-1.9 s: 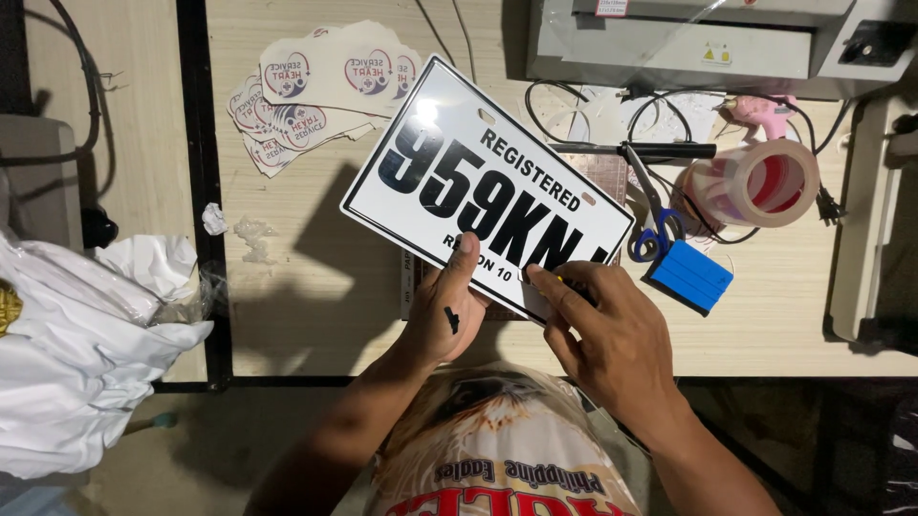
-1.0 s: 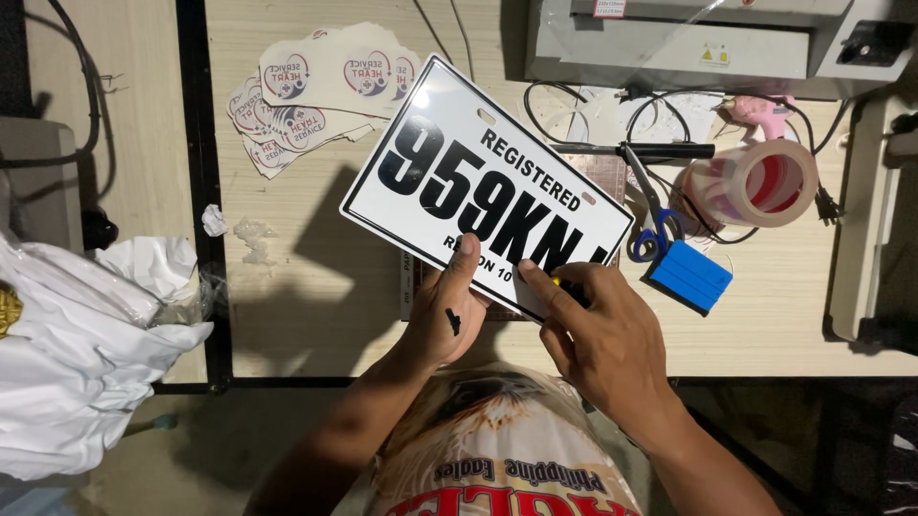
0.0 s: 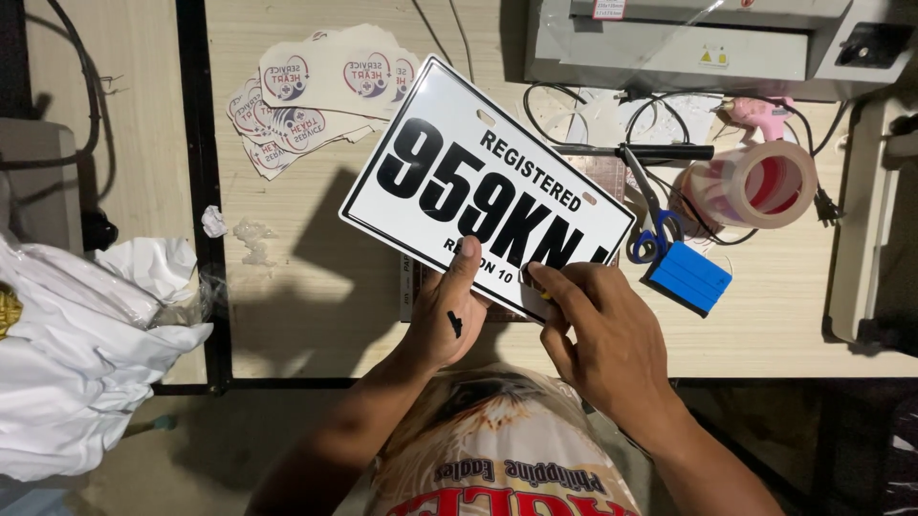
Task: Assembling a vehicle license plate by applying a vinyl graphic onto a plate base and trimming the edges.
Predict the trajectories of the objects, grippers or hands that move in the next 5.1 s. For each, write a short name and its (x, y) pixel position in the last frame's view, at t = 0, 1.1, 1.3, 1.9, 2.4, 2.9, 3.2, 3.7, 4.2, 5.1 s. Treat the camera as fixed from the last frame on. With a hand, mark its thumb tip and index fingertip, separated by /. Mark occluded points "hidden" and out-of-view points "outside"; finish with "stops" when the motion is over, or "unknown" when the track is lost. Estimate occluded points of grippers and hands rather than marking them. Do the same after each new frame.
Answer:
yellow and black utility knife: (556, 304) hidden hidden hidden (574, 291) (568, 293) (564, 294) (571, 290) (577, 290) (633, 244)
left hand: (465, 244)/(502, 249) (463, 253)/(496, 269) (464, 243)/(506, 242) (464, 244)/(504, 245) (471, 236)/(498, 246) (476, 257)/(481, 289) (477, 258)/(483, 292) (483, 254)/(493, 284) (481, 253)/(504, 235) (475, 247)/(511, 233)
right hand: (548, 319)/(539, 265) (547, 317)/(535, 269) (548, 317)/(535, 268) (545, 315)/(534, 262) (546, 327)/(526, 267) (566, 311)/(534, 266) (573, 308)/(538, 267) (575, 301)/(541, 267) (579, 299)/(545, 265) (574, 317)/(538, 270)

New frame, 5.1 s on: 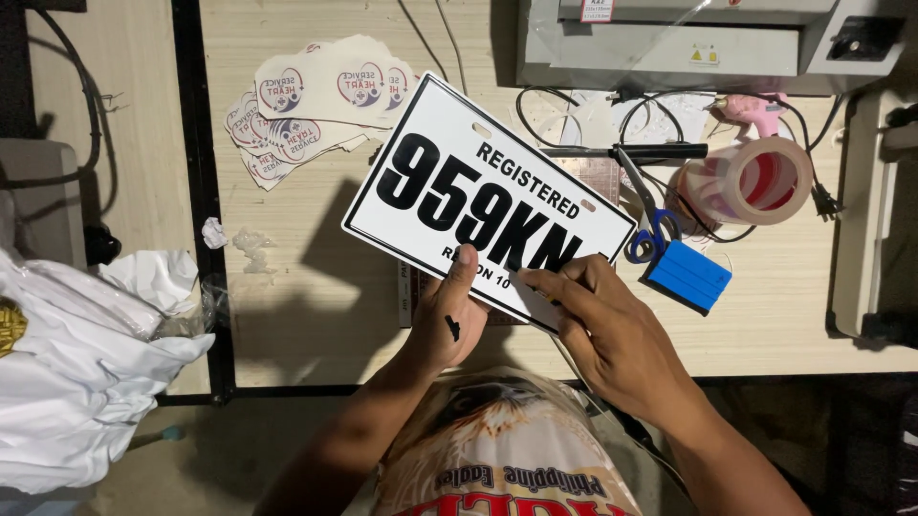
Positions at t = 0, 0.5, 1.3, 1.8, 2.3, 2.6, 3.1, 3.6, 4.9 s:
white license plate 959KNJ: (488, 204) (464, 202) (474, 206) (478, 207) (481, 206) (482, 209) (481, 205) (481, 207) (483, 216)
yellow and black utility knife: (625, 244) (649, 224) hidden hidden hidden hidden hidden hidden (621, 278)
small black vinyl scrap: (452, 327) (432, 317) (445, 322) (448, 328) (451, 331) (449, 330) (447, 329) (446, 332) (453, 338)
left hand: (466, 251)/(502, 237) (437, 239)/(485, 225) (452, 245)/(489, 223) (455, 250)/(502, 235) (458, 251)/(501, 230) (457, 252)/(501, 239) (456, 250)/(494, 228) (455, 251)/(495, 230) (460, 264)/(499, 258)
right hand: (564, 318)/(527, 273) (639, 234)/(645, 206) (512, 350)/(513, 246) (510, 347)/(498, 268) (515, 327)/(513, 257) (515, 332)/(514, 288) (511, 325)/(515, 288) (513, 332)/(518, 297) (507, 309)/(512, 242)

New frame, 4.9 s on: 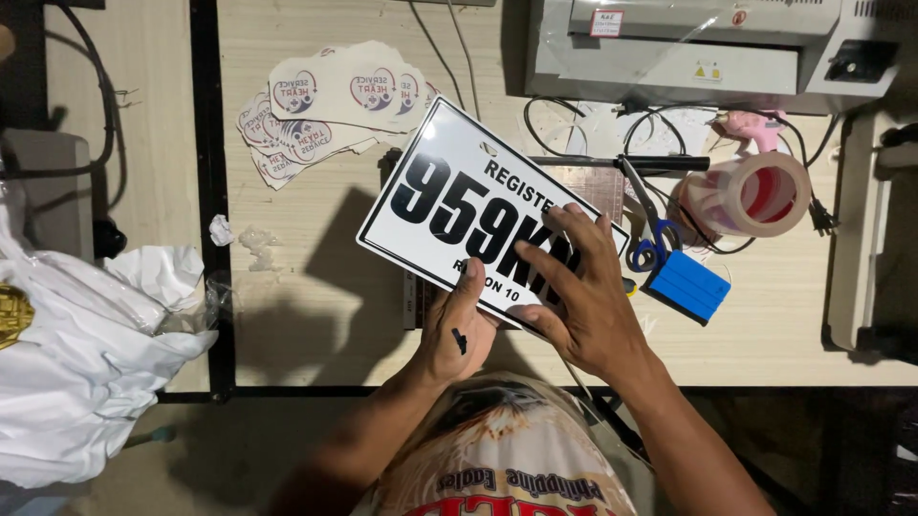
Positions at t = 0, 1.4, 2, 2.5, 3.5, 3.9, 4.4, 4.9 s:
white license plate 959KNJ: (492, 221) (505, 229) (499, 227) (508, 238) stops
yellow and black utility knife: (628, 285) hidden (614, 234) (607, 235) (603, 245) stops
small black vinyl scrap: (459, 341) (437, 314) (429, 302) (444, 304) (480, 310) (486, 310) (527, 293) (532, 308)
left hand: (468, 268)/(506, 263) (444, 254)/(480, 235) (435, 248)/(473, 236) (461, 263)/(489, 294) (468, 249)/(498, 213) (469, 250)/(483, 205) (508, 291)/(510, 268) (524, 305)/(522, 288)
right hand: (515, 313)/(521, 247) (608, 246)/(604, 223) (600, 253)/(625, 233) (593, 245)/(616, 218) (486, 320)/(487, 307) (490, 322)/(493, 320) (547, 297)/(536, 303) (550, 291)/(533, 300)

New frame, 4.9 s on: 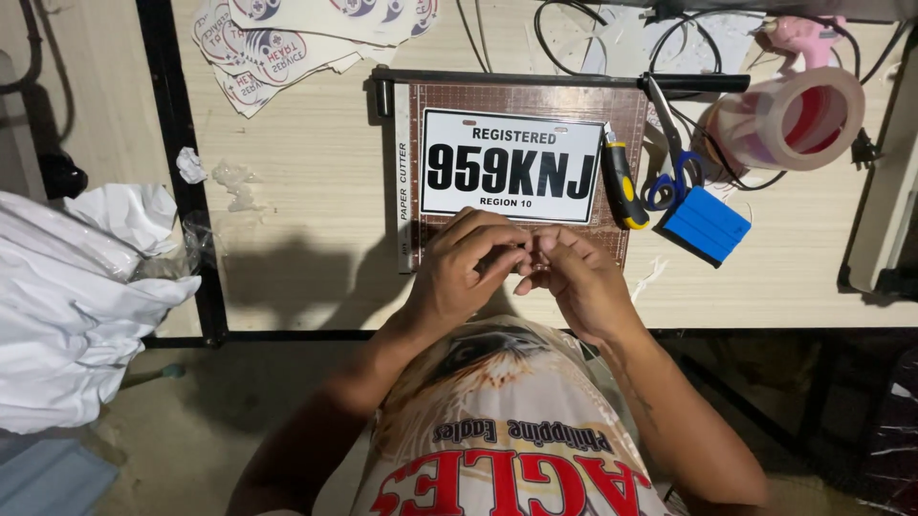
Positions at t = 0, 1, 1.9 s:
left hand: (523, 255)/(522, 236) (499, 251)/(507, 234) (395, 191)/(393, 189)
right hand: (552, 239)/(533, 249) (521, 251)/(522, 236) (527, 224)/(520, 201)

